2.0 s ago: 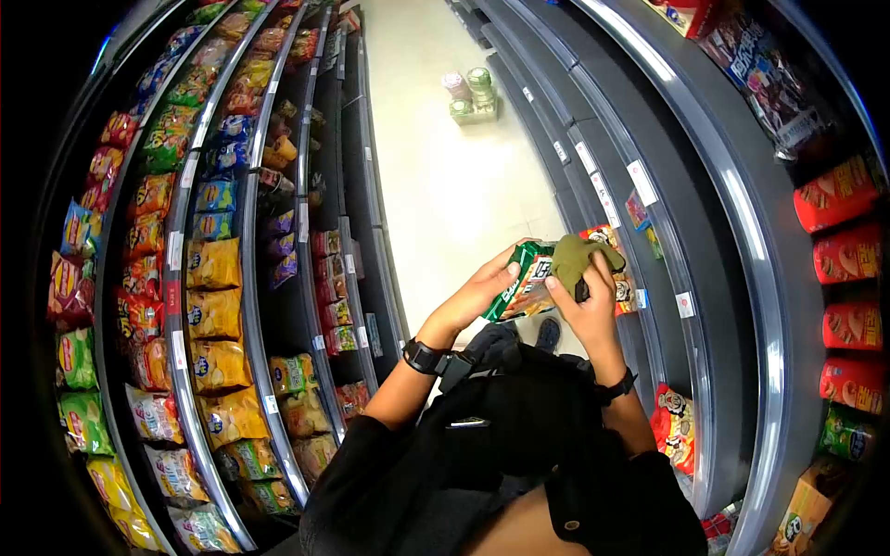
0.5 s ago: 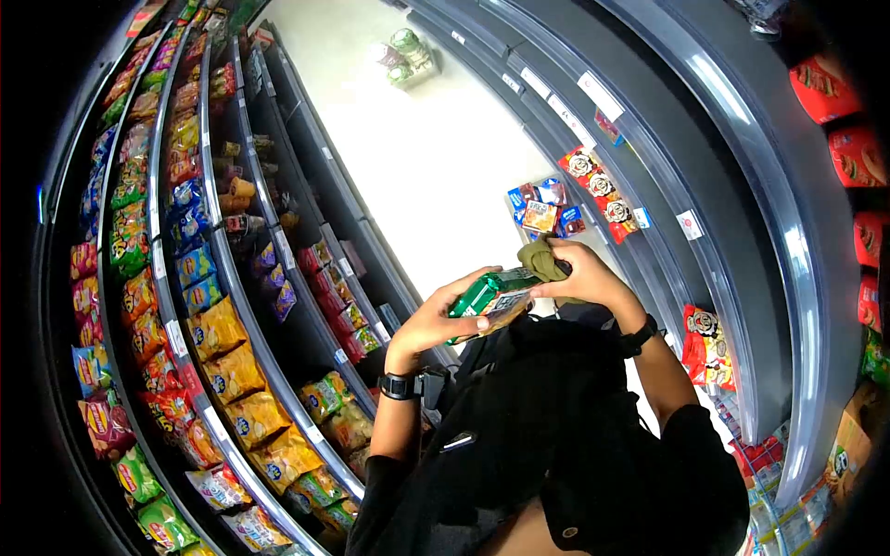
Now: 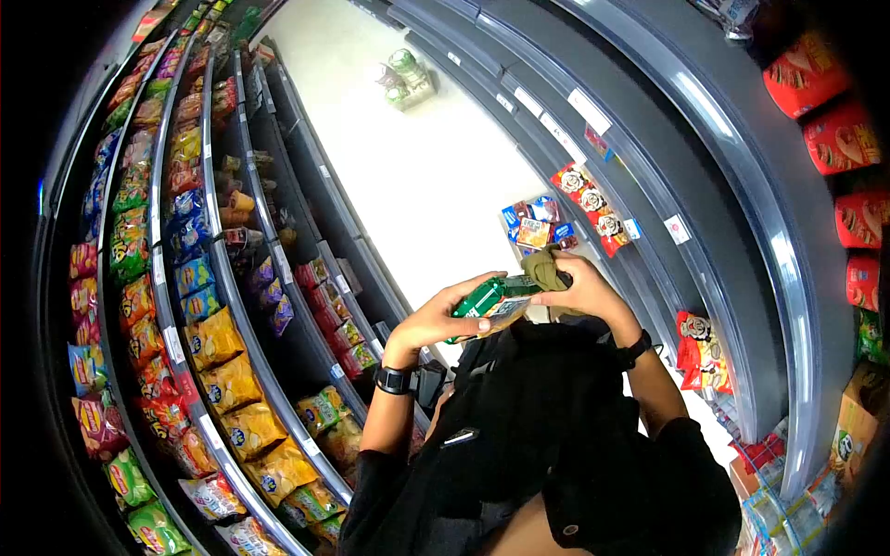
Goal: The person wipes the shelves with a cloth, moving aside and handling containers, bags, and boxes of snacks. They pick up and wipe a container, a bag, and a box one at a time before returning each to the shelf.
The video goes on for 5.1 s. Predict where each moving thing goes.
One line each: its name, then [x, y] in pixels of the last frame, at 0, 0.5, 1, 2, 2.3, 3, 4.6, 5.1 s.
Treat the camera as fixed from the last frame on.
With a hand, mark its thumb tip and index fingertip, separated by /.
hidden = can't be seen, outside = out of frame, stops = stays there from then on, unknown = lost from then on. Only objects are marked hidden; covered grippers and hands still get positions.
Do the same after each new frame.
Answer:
green snack bag: [494, 302] [484, 306] [482, 282] [480, 259] [495, 269] [486, 208] outside hidden
olive green cloth: [544, 270] [534, 270] [535, 249] [527, 224] [538, 249] [535, 251] [590, 74] [588, 73]
left hand: [494, 327]/[501, 275] [485, 332]/[490, 277] [475, 312]/[482, 258] [491, 268]/[487, 223] [504, 289]/[506, 244] [489, 259]/[468, 194] outside unknown
right hand: [534, 303]/[540, 277] [527, 303]/[529, 276] [521, 281]/[530, 258] [500, 259]/[511, 235] [526, 264]/[532, 245] [531, 211]/[529, 195] [581, 69]/[593, 75] unknown

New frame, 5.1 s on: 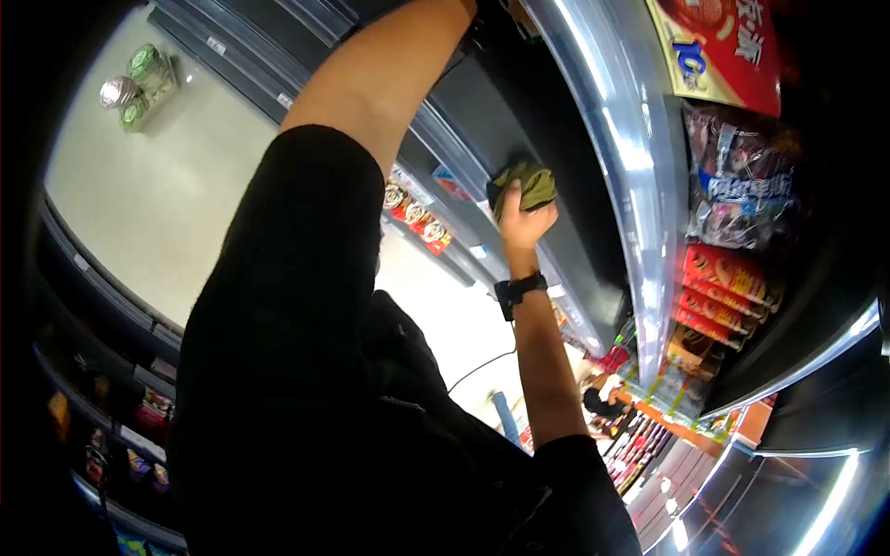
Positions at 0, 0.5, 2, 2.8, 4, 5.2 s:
olive green cloth: [522, 185] [522, 185] [564, 293] [580, 271] [432, 497] [475, 501]
red and white biscuit bag: hidden [356, 273] [346, 245] [350, 275] [441, 541] [453, 525]

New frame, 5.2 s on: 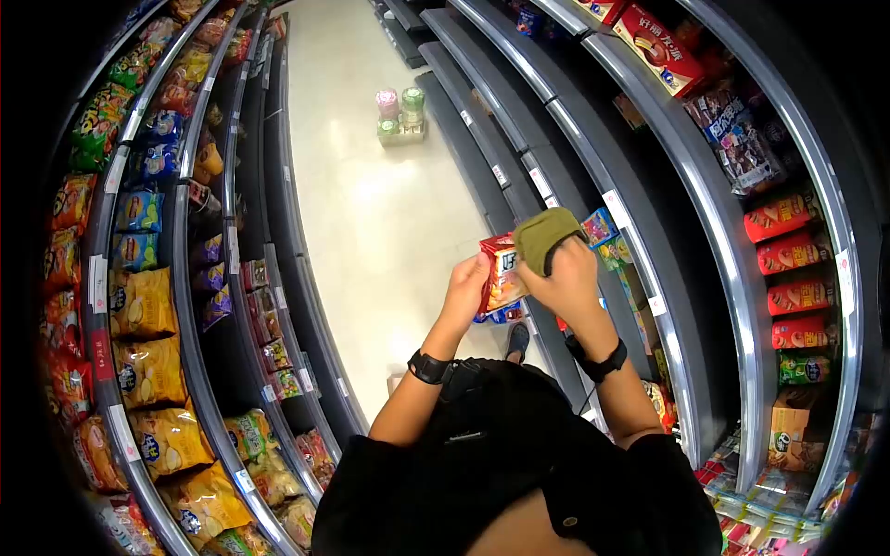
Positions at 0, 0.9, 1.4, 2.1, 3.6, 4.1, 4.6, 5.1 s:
olive green cloth: [545, 236] [499, 287] [589, 255] [630, 196] [604, 153] [606, 158] [649, 262] [653, 275]
red and white biscuit bag: [502, 271] [462, 218] [535, 220] [611, 155] hidden hidden hidden hidden
left hand: [482, 254]/[505, 259] [426, 242]/[440, 219] [496, 214]/[509, 203] [603, 131]/[602, 126] [612, 94]/[615, 91] [594, 77]/[592, 67] [409, 248]/[404, 242] [471, 300]/[468, 297]
right hand: [523, 260]/[531, 238] [483, 278]/[490, 253] [593, 252]/[592, 234] [622, 180]/[625, 182] [616, 136]/[615, 155] [613, 137]/[617, 157] [662, 231]/[664, 248] [660, 250]/[662, 254]

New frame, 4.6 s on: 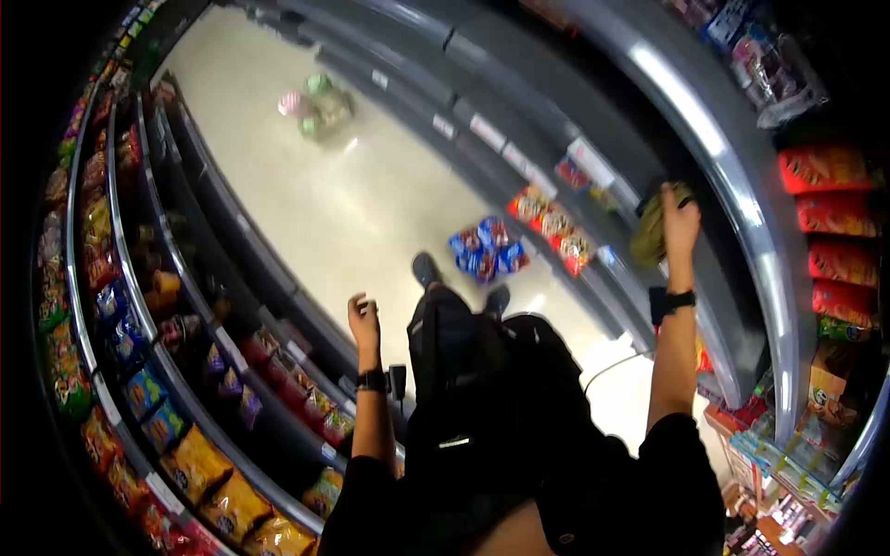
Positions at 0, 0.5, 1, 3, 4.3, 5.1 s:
olive green cloth: [654, 227] [662, 239] [716, 260] [658, 262] [654, 373] hidden
blue Oreo box: [477, 263] [477, 263] [470, 262] [465, 291] [469, 421] [656, 411]
left hand: [371, 299]/[365, 292] [465, 295]/[462, 290] [481, 269]/[469, 279] [455, 293]/[460, 291] [474, 426]/[442, 409] [668, 460]/[669, 409]
right hand: [664, 183]/[669, 199] [665, 205]/[668, 205] [726, 237]/[734, 217] [675, 217]/[664, 213] [642, 385]/[649, 363] [643, 422]/[638, 369]

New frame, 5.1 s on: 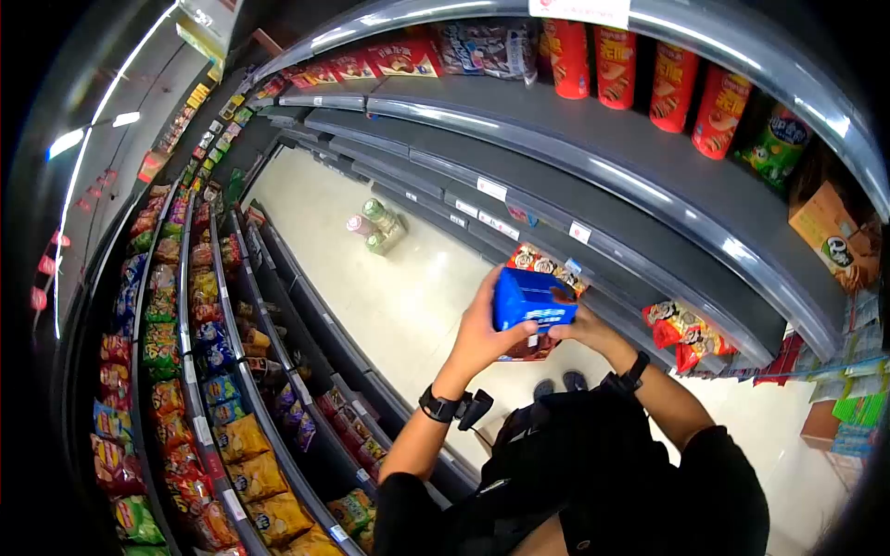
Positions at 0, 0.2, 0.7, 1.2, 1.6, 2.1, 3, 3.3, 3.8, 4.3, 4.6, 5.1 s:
blue Oreo box: [534, 300] [578, 288] [591, 307] [589, 300] [585, 308] [577, 314] [573, 315] [579, 314] [577, 315] [571, 279] [570, 296] [568, 329]
left hand: [536, 327]/[502, 268] [572, 320]/[563, 245] [570, 550]/[598, 534] [542, 544]/[565, 525] [515, 541]/[537, 524] [503, 535]/[529, 519] [496, 527]/[524, 511] [506, 529]/[534, 513] [512, 543]/[539, 524] [502, 543]/[528, 524] [495, 532]/[526, 511] [539, 313]/[543, 291]
right hand: [551, 332]/[546, 296] [580, 305]/[583, 273] [605, 320]/[606, 298] [605, 322]/[601, 308] [595, 321]/[594, 305] [592, 330]/[594, 310] [590, 327]/[591, 307] [592, 329]/[599, 307] [591, 331]/[593, 309] [589, 332]/[592, 314] [590, 337]/[592, 318] [594, 342]/[598, 308]

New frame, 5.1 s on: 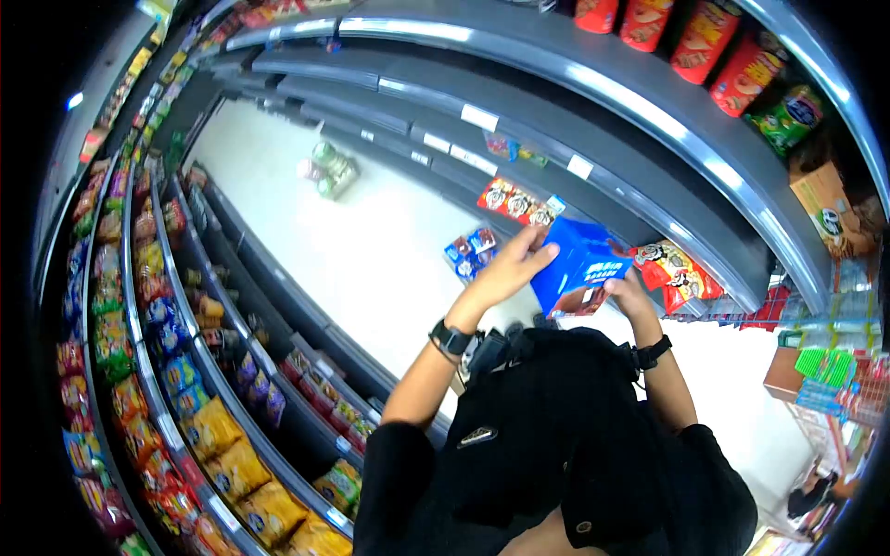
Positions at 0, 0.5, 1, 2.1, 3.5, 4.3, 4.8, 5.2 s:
olive green cloth: hidden [588, 238] [566, 306] [634, 253] [579, 280] [444, 279] [467, 266] [515, 237]
blue Oreo box: [577, 267] [528, 267] [514, 281] [594, 261] [587, 208] [415, 209] [420, 221] [451, 224]
left hand: [556, 249]/[551, 226] [512, 262]/[517, 243] [500, 302]/[493, 238] [600, 288]/[591, 224] [610, 243]/[553, 188] [414, 246]/[364, 204] [434, 258]/[399, 198] [460, 253]/[428, 205]
right hand: [603, 281]/[599, 245] [565, 242]/[569, 235] [551, 299]/[554, 284] [629, 269]/[625, 256] [589, 230]/[572, 223] [451, 243]/[439, 226] [458, 234]/[445, 225] [512, 218]/[495, 213]

